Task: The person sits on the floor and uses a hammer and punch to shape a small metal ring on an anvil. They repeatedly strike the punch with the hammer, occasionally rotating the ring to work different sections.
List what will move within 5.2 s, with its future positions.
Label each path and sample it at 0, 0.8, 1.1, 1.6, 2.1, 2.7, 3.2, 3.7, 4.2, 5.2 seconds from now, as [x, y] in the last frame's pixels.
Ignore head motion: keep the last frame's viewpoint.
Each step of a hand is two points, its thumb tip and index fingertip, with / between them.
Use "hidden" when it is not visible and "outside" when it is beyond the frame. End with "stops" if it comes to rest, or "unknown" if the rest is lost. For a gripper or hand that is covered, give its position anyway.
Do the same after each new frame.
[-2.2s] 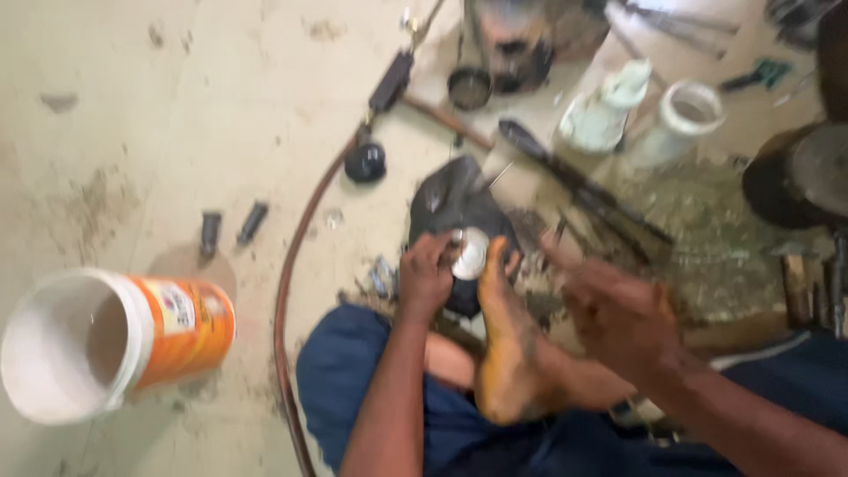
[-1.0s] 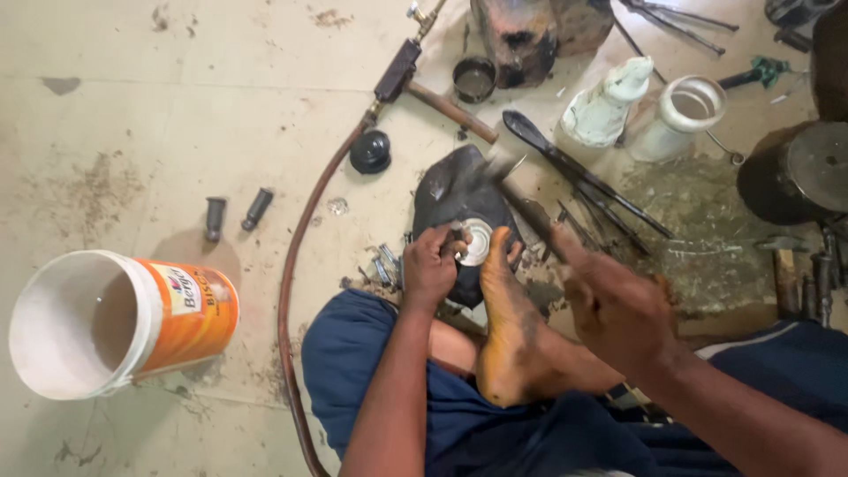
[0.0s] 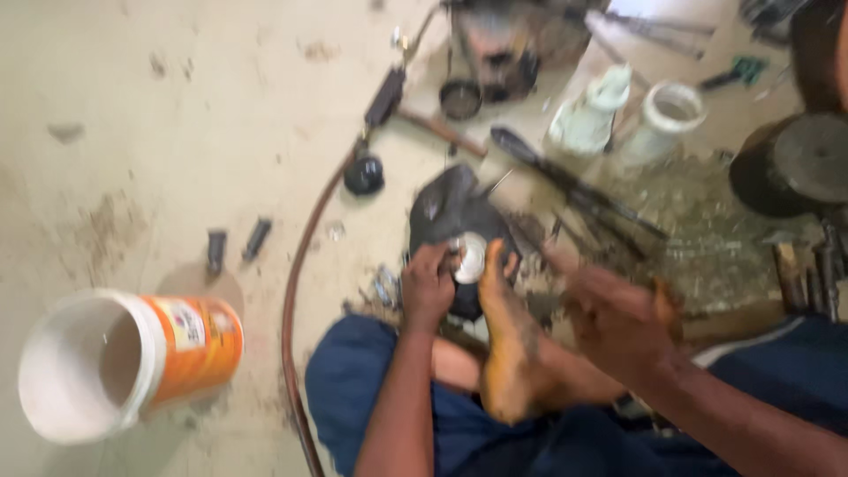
small hammer with long dark handle: [533, 235] [539, 254] [538, 249] [521, 251] [537, 254] [554, 257] [554, 257] [556, 262] [565, 252] [532, 246]
short steel punch: [452, 249] [455, 245] [456, 233] [457, 236] [410, 233] [399, 233] [433, 243] [439, 245] [445, 243] [448, 241]
left hand: [452, 255]/[455, 241] [451, 252]/[454, 237] [450, 255]/[455, 235] [457, 245]/[458, 232] [413, 235]/[415, 224] [403, 230]/[408, 222] [434, 247]/[435, 232] [441, 248]/[442, 237] [445, 246]/[444, 234] [449, 257]/[448, 238]
right hand: [558, 294]/[549, 247] [566, 305]/[549, 269] [563, 309]/[549, 265] [561, 301]/[544, 258] [519, 239]/[508, 215] [470, 238]/[467, 232] [476, 239]/[480, 237] [562, 292]/[577, 271] [585, 286]/[583, 268] [560, 304]/[543, 257]

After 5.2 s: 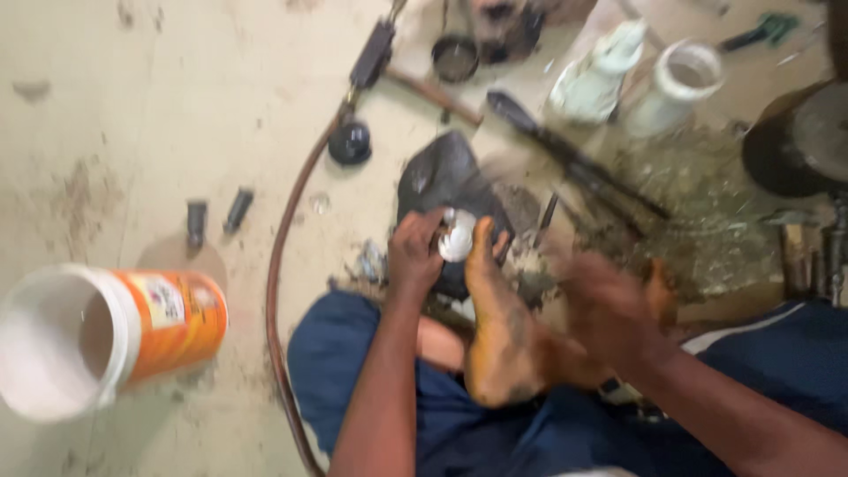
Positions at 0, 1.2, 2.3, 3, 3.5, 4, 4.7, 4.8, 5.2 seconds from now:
small hammer with long dark handle: [533, 228] [520, 243] [515, 240] [542, 175] [534, 210] [529, 234] [511, 252] [525, 249] [519, 246]
left hand: [447, 236]/[445, 217] [456, 229]/[452, 212] [443, 236]/[449, 213] [444, 239]/[448, 221] [441, 236]/[447, 217] [440, 235]/[446, 213] [449, 224]/[452, 212] [442, 231]/[445, 217] [438, 218]/[441, 207]
right hand: [560, 288]/[543, 239] [576, 290]/[554, 245] [571, 284]/[558, 250] [575, 259]/[564, 245] [576, 281]/[559, 229] [572, 289]/[553, 243] [563, 306]/[535, 257] [565, 306]/[542, 261] [570, 288]/[547, 246]

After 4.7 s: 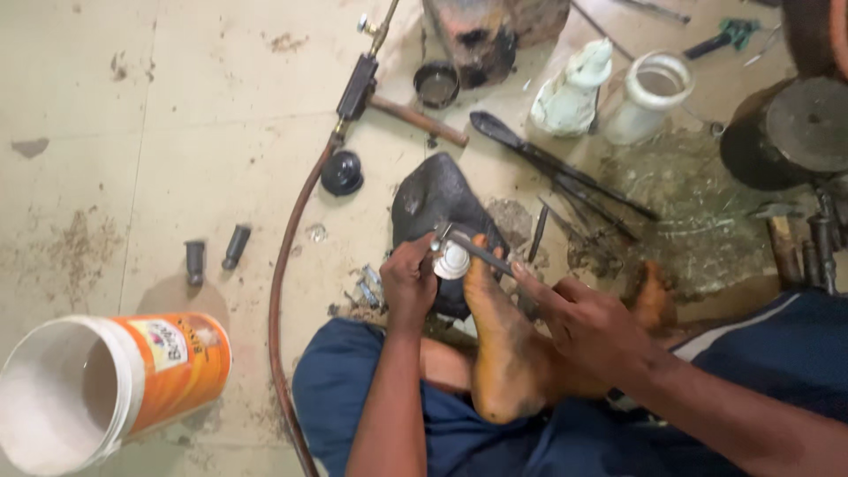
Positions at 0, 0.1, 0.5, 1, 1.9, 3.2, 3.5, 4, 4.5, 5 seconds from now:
small hammer with long dark handle: [494, 260] [507, 257] [502, 253] [523, 253] [556, 253] [494, 250] [501, 249] [493, 255] [508, 233] [528, 193]
short steel punch: [436, 246] [430, 235] [421, 242] [384, 224] [410, 235] [429, 242] [434, 239] [434, 244] [435, 235] [435, 229]
round ridged silver metal piece: [449, 257] [449, 257] [449, 257] [449, 257] [433, 245] [441, 250] stops
left hand: [433, 236]/[435, 224] [427, 243]/[429, 229] [421, 231]/[423, 220] [393, 227]/[387, 214] [413, 238]/[412, 223] [434, 237]/[430, 225] [428, 237]/[430, 219] [431, 244]/[429, 231] [429, 255]/[431, 238] [425, 261]/[433, 240]
right hand: [550, 309]/[518, 263] [552, 309]/[525, 267] [556, 291]/[529, 251] [479, 232]/[466, 207] [451, 234]/[461, 225] [545, 286]/[525, 249] [547, 296]/[522, 253] [547, 288]/[528, 243] [545, 294]/[527, 247] [547, 284]/[524, 268]

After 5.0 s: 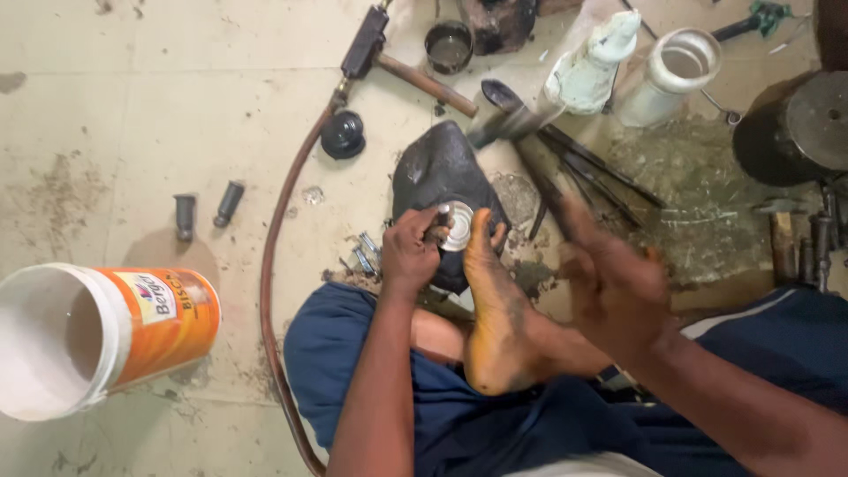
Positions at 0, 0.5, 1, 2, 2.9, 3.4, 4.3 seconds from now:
small hammer with long dark handle: [545, 183] [530, 185] [516, 203] [539, 221] [554, 247] [553, 238] [508, 239]
short steel punch: [443, 215] [443, 218] [443, 223] [386, 216] [428, 226] [432, 220] [441, 226]
left hand: [430, 247]/[440, 225] [442, 238]/[429, 225] [436, 239]/[439, 219] [394, 211]/[391, 205] [426, 229]/[425, 214] [437, 223]/[429, 213] [434, 228]/[439, 211]
right hand: [556, 276]/[536, 258] [556, 263]/[545, 212] [552, 262]/[532, 212] [446, 221]/[444, 215] [557, 271]/[569, 236] [576, 280]/[575, 247] [548, 281]/[527, 241]

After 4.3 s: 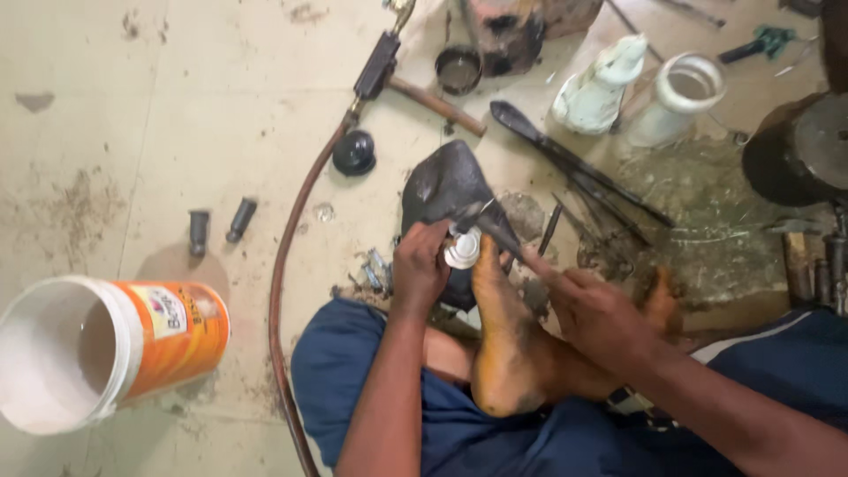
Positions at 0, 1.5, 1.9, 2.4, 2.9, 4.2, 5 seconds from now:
small hammer with long dark handle: [519, 245] [572, 187] [514, 234] [507, 244] [519, 236] [670, 270] [670, 270]
short steel punch: [450, 231] [450, 215] [451, 229] [454, 231] [437, 237] [400, 298] [400, 298]
round ridged silver metal piece: [461, 246] [461, 246] [461, 246] [461, 246] [461, 246] [569, 392] [594, 458]
left hand: [443, 233]/[449, 216] [437, 241]/[449, 219] [443, 231]/[450, 210] [452, 236]/[450, 221] [450, 239]/[443, 231] [554, 422]/[531, 387] [543, 444]/[575, 439]
right hand: [559, 289]/[538, 248] [575, 261]/[563, 226] [555, 282]/[541, 250] [562, 287]/[537, 251] [566, 280]/[547, 232] [633, 421]/[615, 362] [645, 436]/[607, 423]

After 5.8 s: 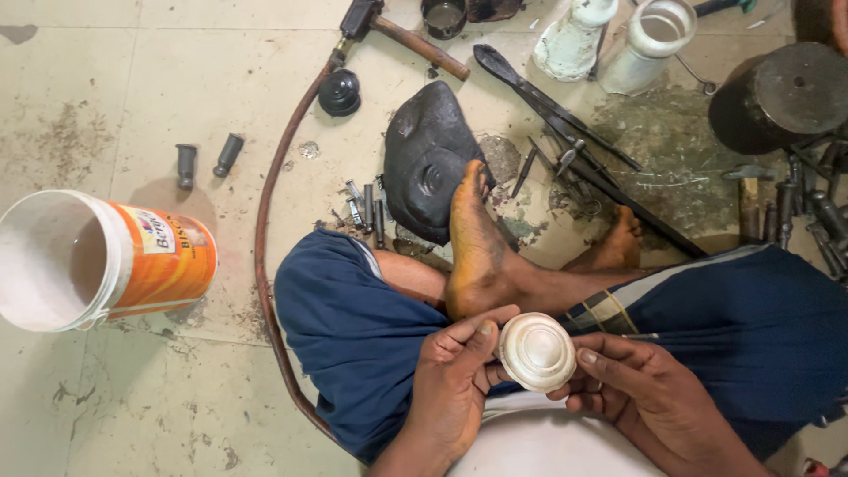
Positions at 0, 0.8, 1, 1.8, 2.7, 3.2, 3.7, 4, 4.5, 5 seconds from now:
round ridged silver metal piece: [537, 351] [531, 354] [534, 360] [548, 374] [536, 343] [538, 345] [538, 345] [539, 340] [405, 162] [409, 167]
left hand: [488, 325]/[513, 313] [490, 339]/[511, 328] [496, 350]/[515, 335] [532, 387]/[517, 385] [505, 351]/[516, 333] [505, 350]/[520, 324] [507, 354]/[516, 321] [513, 358]/[515, 325] [359, 177]/[355, 163] [416, 197]/[390, 156]
right hand: [588, 354]/[561, 350] [581, 365]/[557, 355] [584, 361]/[559, 352] [557, 368]/[536, 358] [583, 334]/[565, 317] [581, 329]/[561, 323] [585, 329]/[564, 323] [565, 334]/[546, 307] [421, 183]/[414, 182] [436, 167]/[440, 145]

